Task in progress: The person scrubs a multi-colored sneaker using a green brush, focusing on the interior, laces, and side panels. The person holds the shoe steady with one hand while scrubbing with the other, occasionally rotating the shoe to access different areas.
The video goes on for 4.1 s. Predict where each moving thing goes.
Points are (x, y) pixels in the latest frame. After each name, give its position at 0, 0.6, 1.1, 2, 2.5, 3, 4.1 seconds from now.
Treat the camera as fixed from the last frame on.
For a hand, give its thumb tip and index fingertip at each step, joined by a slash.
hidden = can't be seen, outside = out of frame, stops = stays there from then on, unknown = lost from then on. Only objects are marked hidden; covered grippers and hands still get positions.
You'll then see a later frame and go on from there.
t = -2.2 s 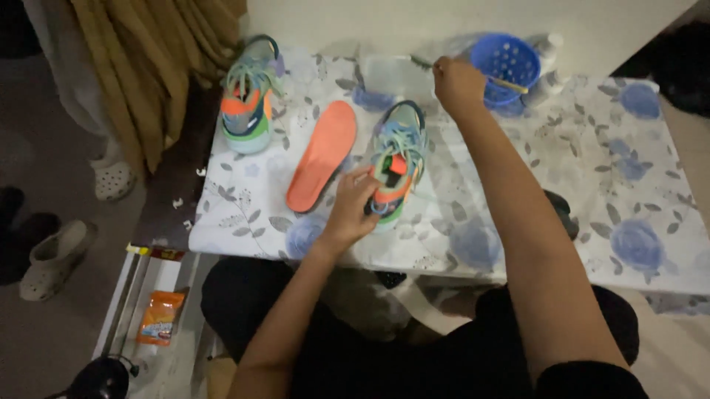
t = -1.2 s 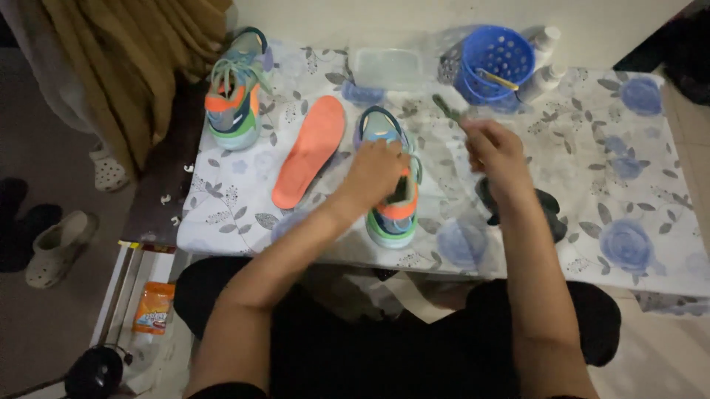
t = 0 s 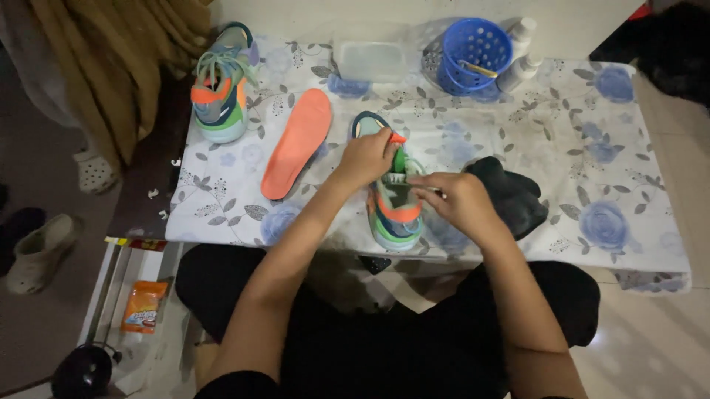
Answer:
green brush: (416, 185) (422, 171) (426, 150) (407, 156) (394, 166) (421, 149) (403, 177)
left hand: (397, 146)/(387, 146) (374, 176)/(379, 161) (387, 149)/(393, 158) (381, 152)/(394, 153) (385, 156)/(398, 157) (388, 178)/(396, 155) (392, 150)/(384, 165)
right hand: (415, 189)/(408, 182) (436, 165)/(437, 170) (436, 144)/(435, 139) (403, 151)/(404, 151) (386, 163)/(385, 161) (433, 131)/(428, 130) (398, 175)/(405, 175)

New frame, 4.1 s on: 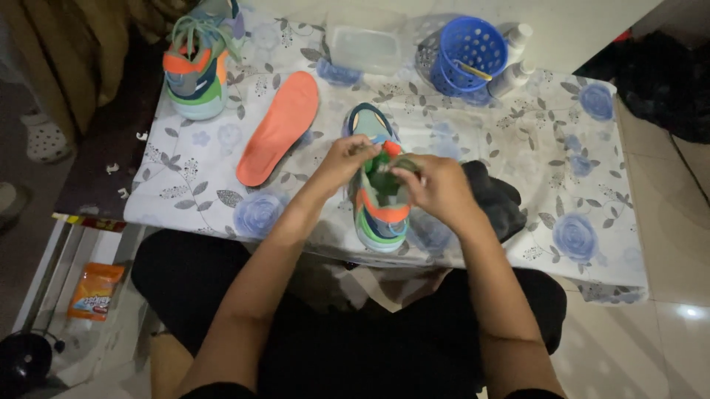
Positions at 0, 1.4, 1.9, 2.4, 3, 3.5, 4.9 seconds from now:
green brush: (394, 173) (403, 176) (401, 170) (396, 170) (396, 170) (454, 175) (417, 169)
left hand: (383, 143)/(373, 158) (391, 161)/(389, 161) (390, 148)/(386, 154) (388, 149)/(384, 153) (384, 152)/(384, 159) (380, 156)/(375, 160) (392, 173)/(390, 157)
right hand: (389, 170)/(395, 170) (398, 181)/(392, 173) (395, 176)/(394, 173) (392, 176)/(389, 172) (395, 177)/(399, 167) (441, 174)/(438, 167) (419, 172)/(416, 166)

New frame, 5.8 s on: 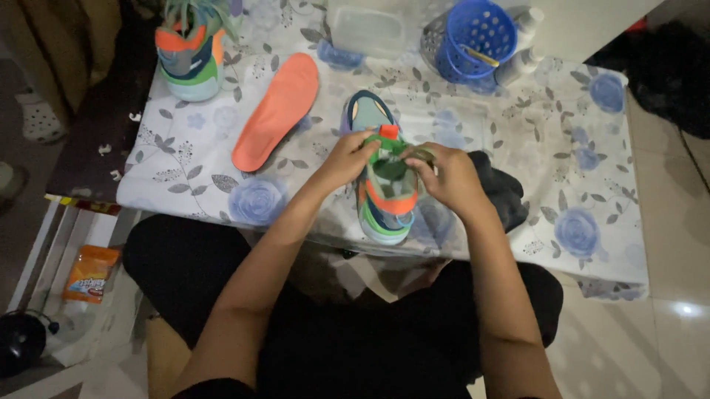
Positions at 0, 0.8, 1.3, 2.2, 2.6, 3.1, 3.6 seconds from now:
green brush: (404, 162) (428, 146) (404, 163) (396, 174) (391, 172) (406, 166) (396, 163)
left hand: (375, 141)/(383, 137) (376, 137)/(387, 144) (375, 147)/(380, 152) (378, 156)/(386, 143) (373, 153)/(387, 141) (376, 153)/(388, 144) (378, 166)/(393, 144)
right hand: (401, 162)/(405, 160) (434, 141)/(431, 140) (404, 161)/(405, 167) (405, 183)/(382, 170) (392, 172)/(382, 167) (407, 162)/(402, 164) (392, 164)/(389, 164)

